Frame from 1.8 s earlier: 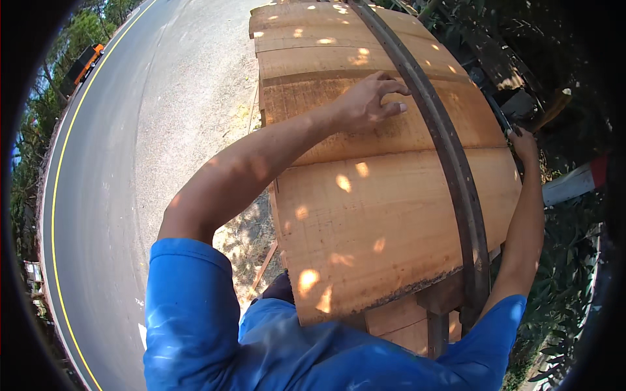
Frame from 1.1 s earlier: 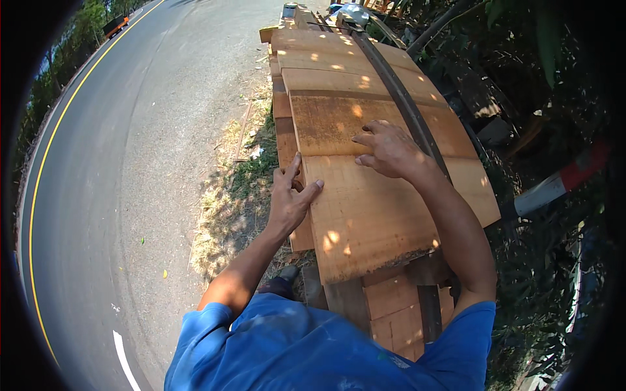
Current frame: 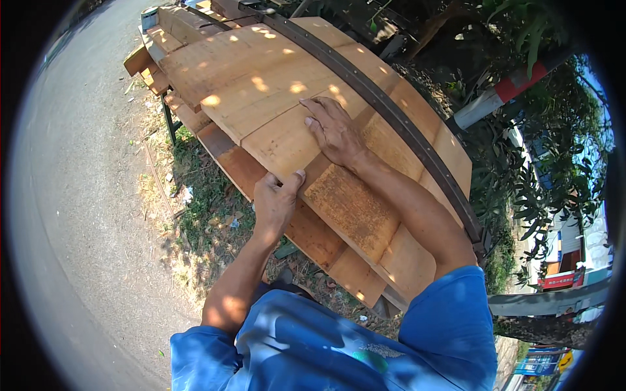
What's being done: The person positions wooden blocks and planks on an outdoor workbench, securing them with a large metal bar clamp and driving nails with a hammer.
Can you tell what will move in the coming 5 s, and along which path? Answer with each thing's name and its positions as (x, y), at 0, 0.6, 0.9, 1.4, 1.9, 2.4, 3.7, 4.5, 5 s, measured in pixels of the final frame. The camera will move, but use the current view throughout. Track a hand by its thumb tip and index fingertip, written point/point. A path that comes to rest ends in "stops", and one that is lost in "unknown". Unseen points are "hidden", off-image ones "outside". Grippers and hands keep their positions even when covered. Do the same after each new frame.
wide reddish-brown wooden plank: (240, 61) (240, 61) (240, 61) (240, 61) (243, 57) (253, 49) (268, 66) (261, 60) (262, 59)
left hand: (298, 170)/(299, 171) (242, 128)/(256, 141) (248, 128)/(262, 142) (214, 119)/(236, 134) (215, 105)/(211, 119) (205, 100)/(206, 123) (208, 111)/(224, 103) (215, 109)/(221, 103) (214, 98)/(221, 102)
right hand: (309, 120)/(306, 100) (235, 61)/(233, 40) (235, 96)/(229, 80) (238, 80)/(232, 65) (205, 77)/(204, 60) (218, 60)/(221, 47) (366, 50)/(378, 53) (362, 49)/(367, 57) (367, 49)/(374, 54)

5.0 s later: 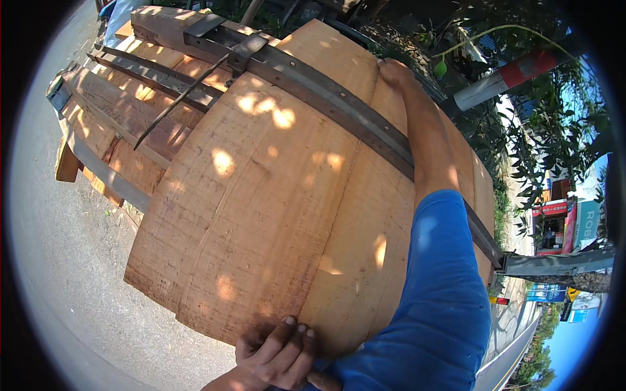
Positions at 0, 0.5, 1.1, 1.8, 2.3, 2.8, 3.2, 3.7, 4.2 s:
wide reddish-brown wooden plank: (279, 176) (243, 219) (243, 219) (243, 219) (262, 154) (265, 176) (255, 165) (271, 167) (267, 169)
left hand: (338, 381)/(303, 335) (344, 380)/(326, 332) (172, 327)/(140, 307) (266, 177)/(274, 141) (375, 54)/(364, 47) (395, 99)/(387, 94) (393, 88)/(387, 76) (388, 78)/(382, 74) (387, 76)/(382, 70)
right hand: (374, 58)/(379, 61) (370, 46)/(372, 47) (328, 240)/(338, 187) (229, 360)/(257, 352) (190, 315)/(218, 298) (242, 314)/(259, 301) (231, 312)/(242, 302) (228, 327)/(242, 320) (229, 319)/(245, 313)

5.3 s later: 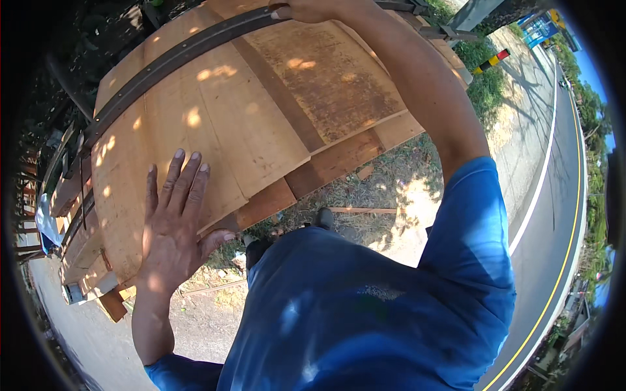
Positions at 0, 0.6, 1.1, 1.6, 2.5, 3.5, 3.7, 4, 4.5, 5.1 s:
claw hammer: hidden hidden hidden (358, 222) (233, 319) (215, 249) (274, 316) (266, 288) (271, 302) (229, 239)
left hand: (225, 231)/(207, 164) (242, 196)/(220, 142) (188, 275)/(141, 256) (98, 242)/(106, 230) (119, 198)/(126, 194) (127, 201)/(118, 197) (126, 197)/(116, 191) (124, 196)/(118, 199) (123, 194)/(113, 194) (125, 197)/(111, 197)
right hand: (281, 9)/(288, 3) (355, 156)/(360, 146) (344, 151)/(349, 136) (361, 245)/(363, 244) (237, 313)/(230, 308) (226, 272)/(228, 264) (230, 287)/(234, 280) (237, 286)/(234, 276) (227, 266)/(227, 258) (227, 266)/(232, 256)

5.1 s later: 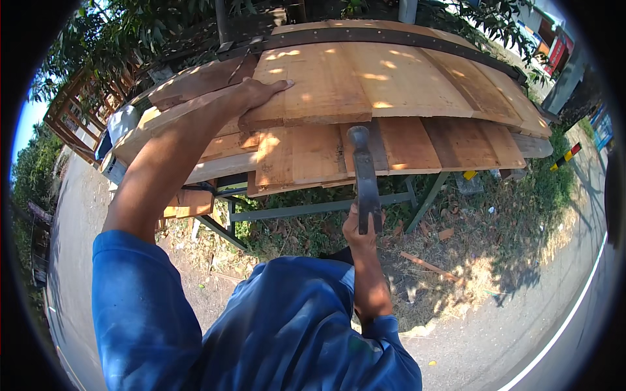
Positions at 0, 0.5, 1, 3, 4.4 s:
claw hammer: (365, 181) (354, 208) (387, 205) (421, 279) (366, 262)
left hand: (294, 86)/(259, 94) (294, 80)/(264, 94) (293, 78)/(264, 95) (282, 82)/(257, 89) (293, 84)/(262, 85)
right hand: (344, 210)/(357, 201) (346, 196)/(358, 182) (357, 201)/(363, 193) (400, 234)/(413, 220) (337, 230)/(350, 217)

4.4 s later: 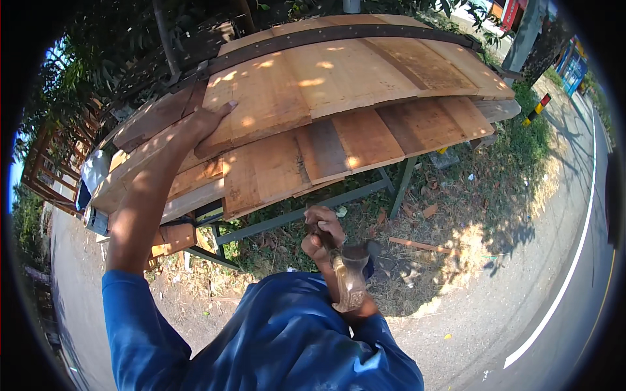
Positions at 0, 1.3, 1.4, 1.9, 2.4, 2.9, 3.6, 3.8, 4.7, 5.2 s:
claw hammer: (342, 264) (355, 216) (377, 215) (394, 1) outside outside (313, 4) outside (307, 9) (316, 3)
left hand: (238, 105)/(211, 111) (232, 115)/(204, 120) (229, 114)/(205, 124) (327, 51)/(306, 40) (321, 53)/(296, 46) (326, 49)/(297, 44) stops
right hand: (307, 240)/(318, 224) (360, 211)/(368, 198) (385, 203)/(391, 184) (414, 13)/(418, 16) outside outside (319, 3)/(316, 2) (321, 2)/outside (322, 13)/(319, 12) outside

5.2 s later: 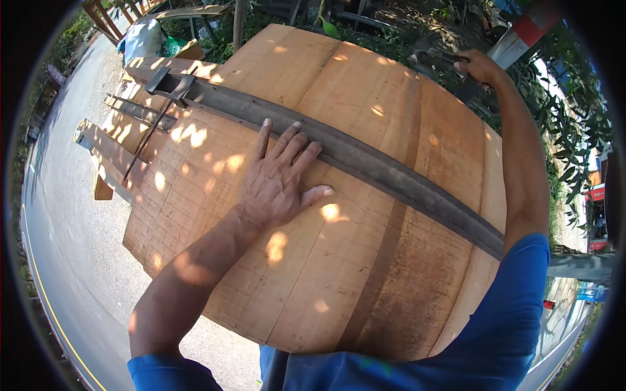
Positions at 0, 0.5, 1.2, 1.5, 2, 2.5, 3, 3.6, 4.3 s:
claw hammer: (440, 59) (481, 180) (276, 266) (275, 264) (269, 300) (251, 297) (294, 300) (338, 333) (338, 333)
long metal bar clamp: (377, 170) (377, 170) (377, 170) (377, 170) (377, 170) (377, 170) (377, 170) (377, 170) (421, 138)
left hand: (334, 190)/(315, 142) (283, 107)/(281, 81) (132, 221)/(126, 190) (189, 299)/(185, 278) (207, 299)/(218, 291) (207, 303)/(214, 290) (205, 300)/(213, 288) (193, 286)/(194, 273) (524, 325)/(532, 310)
right hand: (460, 64)/(462, 56) (497, 217)/(494, 219) (311, 304)/(321, 283) (301, 312)/(306, 289) (298, 340)/(296, 320) (278, 334)/(279, 316) (315, 331)/(332, 310) (445, 378)/(463, 370) (512, 299)/(518, 292)

